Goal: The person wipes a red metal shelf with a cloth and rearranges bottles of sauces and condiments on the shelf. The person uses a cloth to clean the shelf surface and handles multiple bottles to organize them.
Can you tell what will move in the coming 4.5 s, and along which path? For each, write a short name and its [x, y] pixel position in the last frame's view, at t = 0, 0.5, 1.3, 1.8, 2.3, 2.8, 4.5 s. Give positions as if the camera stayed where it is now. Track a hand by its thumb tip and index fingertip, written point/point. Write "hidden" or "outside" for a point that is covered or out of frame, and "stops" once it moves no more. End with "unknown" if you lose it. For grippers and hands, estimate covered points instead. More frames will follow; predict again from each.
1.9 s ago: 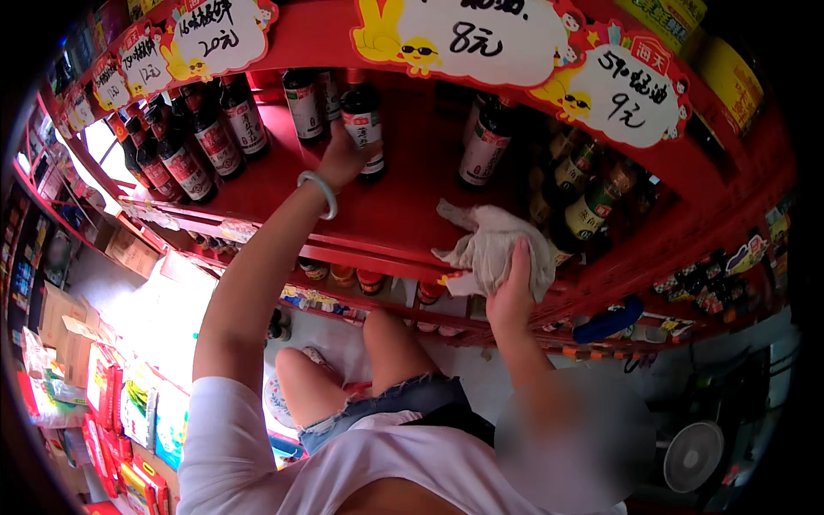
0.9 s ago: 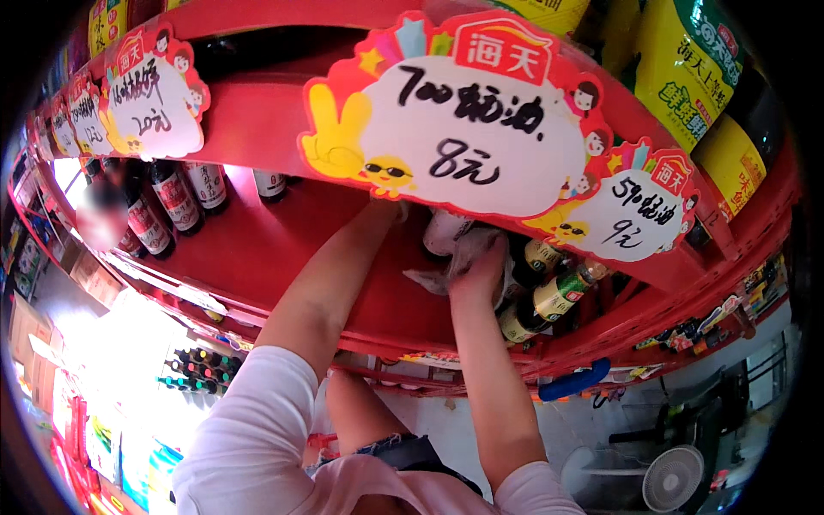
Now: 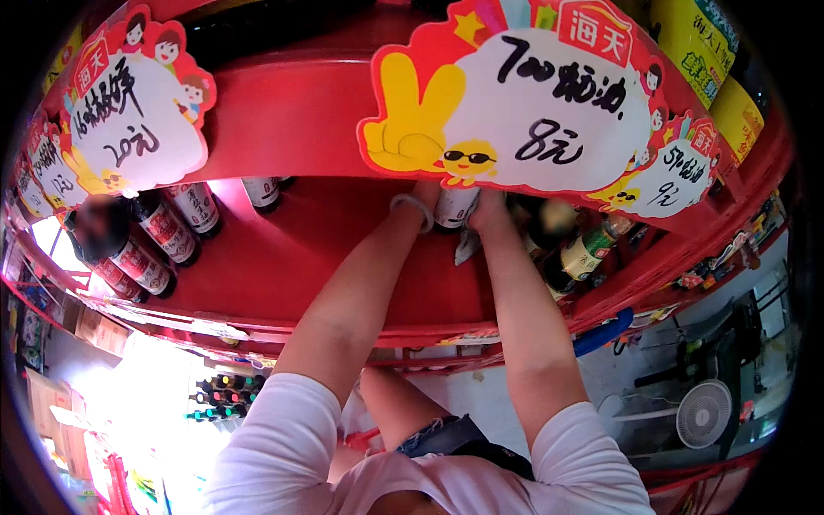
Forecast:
grey-white cleaning cloth: [466, 245] [463, 244] [455, 234] [459, 234] [471, 238] [489, 226] [365, 251]
dark soy sauce bottle with white label: [261, 192] [261, 192] [261, 192] [261, 192] [261, 192] [245, 194] [338, 241]
right hand: [483, 158]/[463, 157] [474, 155]/[459, 152] [473, 151]/[456, 147] [477, 151]/[460, 146] [480, 154]/[466, 147] [516, 199]/[499, 196] [322, 275]/[339, 241]

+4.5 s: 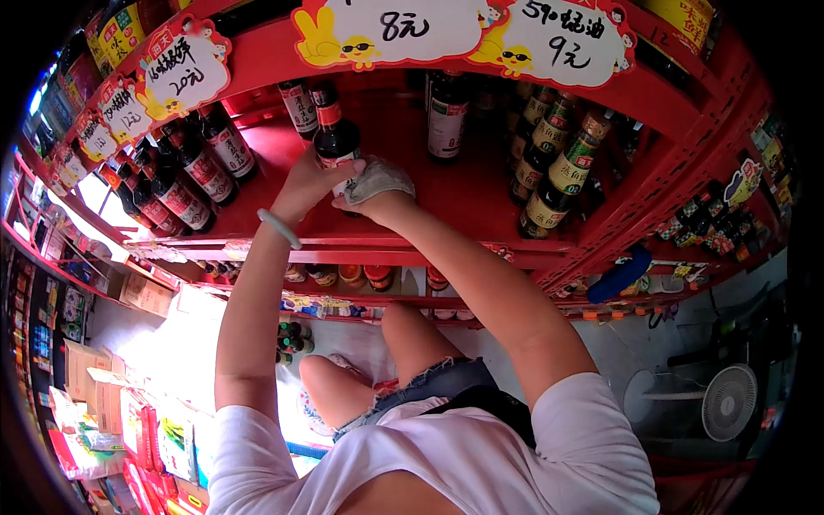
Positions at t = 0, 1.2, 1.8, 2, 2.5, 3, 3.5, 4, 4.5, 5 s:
grey-white cleaning cloth: [380, 180] [557, 341] [541, 337] [535, 336] [546, 311] [523, 317] [528, 322] [531, 325] [519, 323] [513, 242]
dark soy sauce bottle with white label: [339, 152] [487, 173] [475, 180] [471, 182] [443, 171] [465, 178] [478, 182] stops
dark soy sauce bottle with white label: [447, 120] [447, 120] [447, 120] [447, 120] [447, 120] [447, 120] [447, 120] [447, 115] [466, 137] [462, 139]
left hand: [359, 160]/[350, 144] [504, 192]/[488, 160] unknown
right hand: [340, 200]/[358, 173] [583, 331]/[580, 315] [556, 325]/[558, 313] [548, 324]/[552, 310] [559, 304]/[562, 292] [534, 305]/[531, 296] [539, 309]/[541, 300] [544, 312]/[545, 303] [529, 313]/[532, 301] [545, 230]/[525, 218]

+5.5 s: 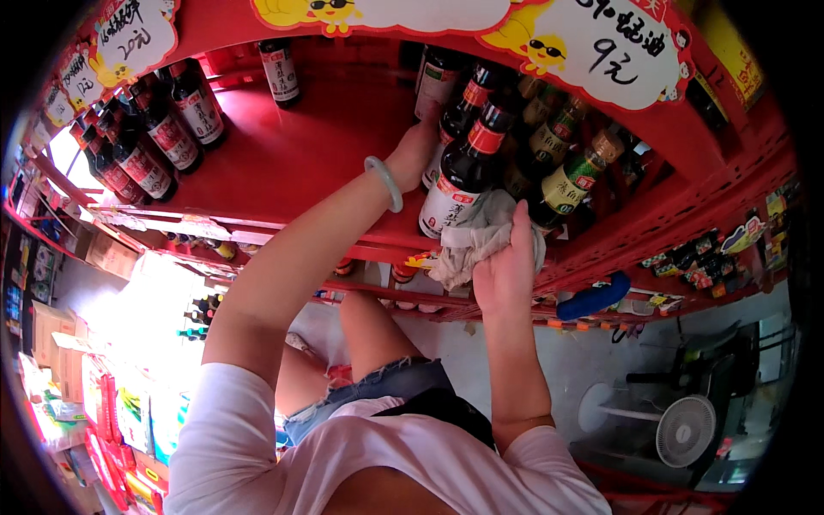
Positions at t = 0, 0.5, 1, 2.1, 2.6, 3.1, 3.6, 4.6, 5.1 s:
dark soy sauce bottle with white label: [436, 85] [432, 90] [432, 100] [439, 115] stops
left hand: [434, 105]/[456, 113] [427, 101]/[392, 91] [431, 107]/[414, 86] [431, 136]/[428, 124] [403, 77]/[402, 63] unknown
right hand: [523, 203]/[494, 189] [518, 215]/[491, 200] [510, 226]/[486, 209] [519, 227]/[493, 206] [513, 231]/[489, 211] [500, 238]/[486, 220] [501, 234]/[483, 216] [484, 236]/[476, 217] [486, 236]/[475, 217]

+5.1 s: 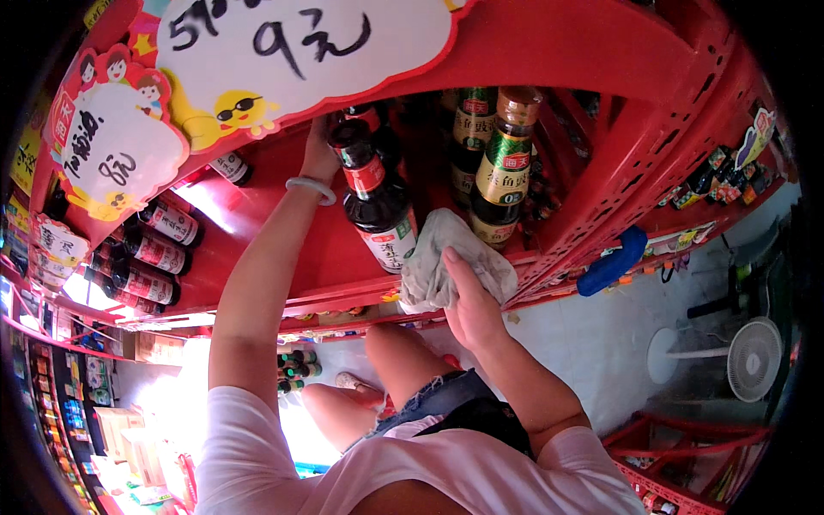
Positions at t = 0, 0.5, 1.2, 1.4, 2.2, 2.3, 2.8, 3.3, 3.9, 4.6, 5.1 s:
grey-white cleaning cloth: [451, 261] [450, 261] [451, 374] [421, 367] [197, 178] [209, 186] [271, 235] [267, 238] [322, 363] [434, 380] [438, 372]
dark soy sauce bottle with white label: [230, 166] [230, 166] [231, 171] [239, 174] [228, 245] [225, 249] [209, 243] [193, 263] [194, 266] [309, 150] [319, 158]
left hand: [349, 120]/[347, 106] [350, 116]/[348, 106] [238, 157]/[222, 151] [255, 174]/[234, 162] [264, 237]/[237, 215] [263, 238]/[236, 218] [207, 236]/[240, 217] [206, 234]/[240, 213] [256, 250]/[230, 229] [341, 128]/[316, 108] [356, 120]/[332, 102]
right hand: [448, 253]/[437, 234] [460, 249]/[449, 230] [407, 379]/[395, 360] [375, 385]/[374, 371] [159, 192]/[170, 175] [164, 190]/[175, 174] [224, 245]/[237, 223] [225, 244]/[242, 233] [338, 367]/[325, 354] [462, 367]/[441, 355] [457, 358]/[440, 350]

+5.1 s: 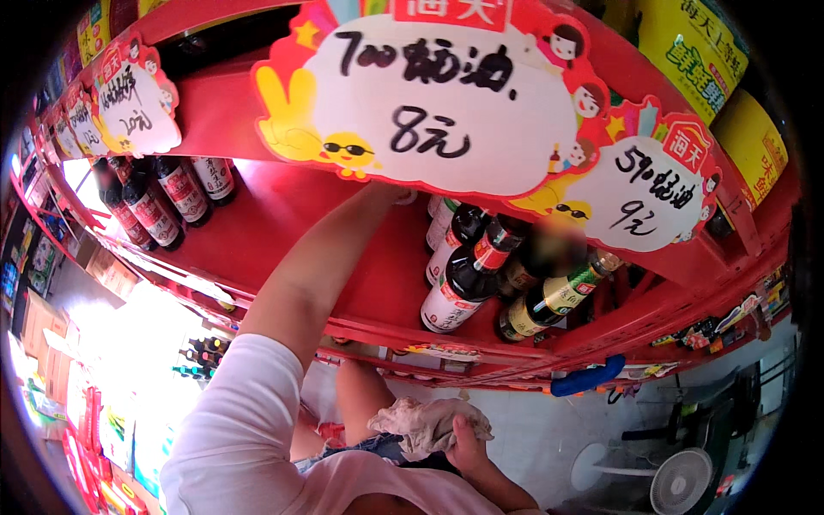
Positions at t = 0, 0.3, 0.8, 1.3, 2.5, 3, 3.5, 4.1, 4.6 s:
grey-white cleaning cloth: [427, 425] [423, 427] [405, 425] [393, 430] [282, 185] [297, 206] [277, 193] [307, 259] [369, 455]
dark soy sauce bottle with white label: [406, 197] [412, 189] [423, 174] [423, 174] hidden hidden hidden hidden hidden
dark soy sauce bottle with white label: [214, 178] [214, 178] [215, 175] [272, 179] [285, 229] [283, 212] [279, 237] [280, 222] [273, 211]
left hand: [429, 171]/[413, 143] [423, 167]/[404, 137] [230, 105]/[196, 93] [272, 126]/[259, 113] [260, 140]/[266, 124] [274, 129]/[282, 129] [255, 130]/[276, 134] [277, 181]/[261, 150] [294, 217]/[264, 178]
right hand: [452, 417]/[432, 406] [452, 417]/[436, 406] [428, 418]/[414, 408] [397, 459]/[377, 427] [254, 178]/[254, 175] [271, 175]/[277, 158] [267, 177]/[274, 152] [282, 261]/[296, 242] [359, 448]/[353, 422]

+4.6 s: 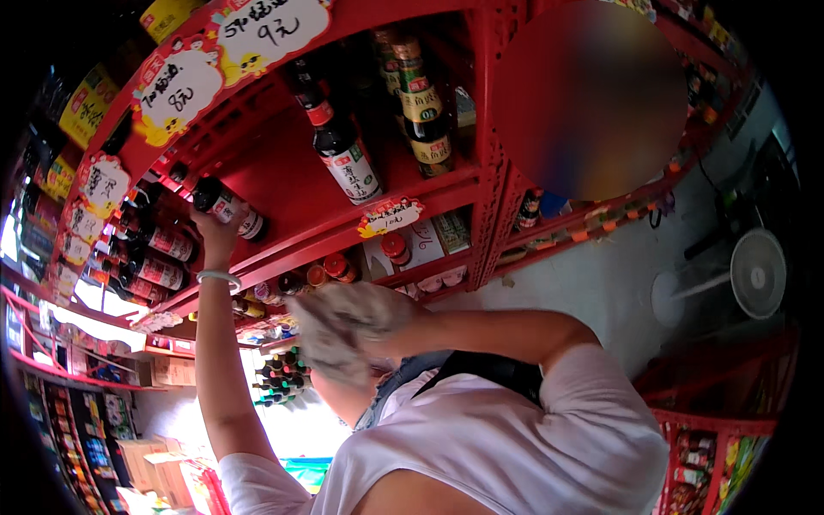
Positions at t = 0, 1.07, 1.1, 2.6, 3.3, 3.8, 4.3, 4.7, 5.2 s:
grey-white cleaning cloth: [350, 328] [493, 293] [492, 293] [462, 303] [403, 351] [392, 375] [327, 390] [288, 428] [293, 445]
dark soy sauce bottle with white label: [225, 206] [301, 122] [305, 120] [299, 102] stops
left hand: [245, 203]/[213, 194] [319, 135]/[292, 126] [321, 134]/[294, 124] [272, 163]/[262, 154] outside outside [317, 431]/[281, 404] [283, 435]/[273, 421] [274, 457]/[272, 436]
right hand: [333, 322]/[324, 304] [489, 299]/[485, 280] [488, 300]/[483, 282] [462, 306]/[453, 289] [404, 361]/[390, 340] [398, 385]/[378, 365] [322, 388]/[311, 386] [291, 426]/[298, 437] [293, 413]/[302, 414]

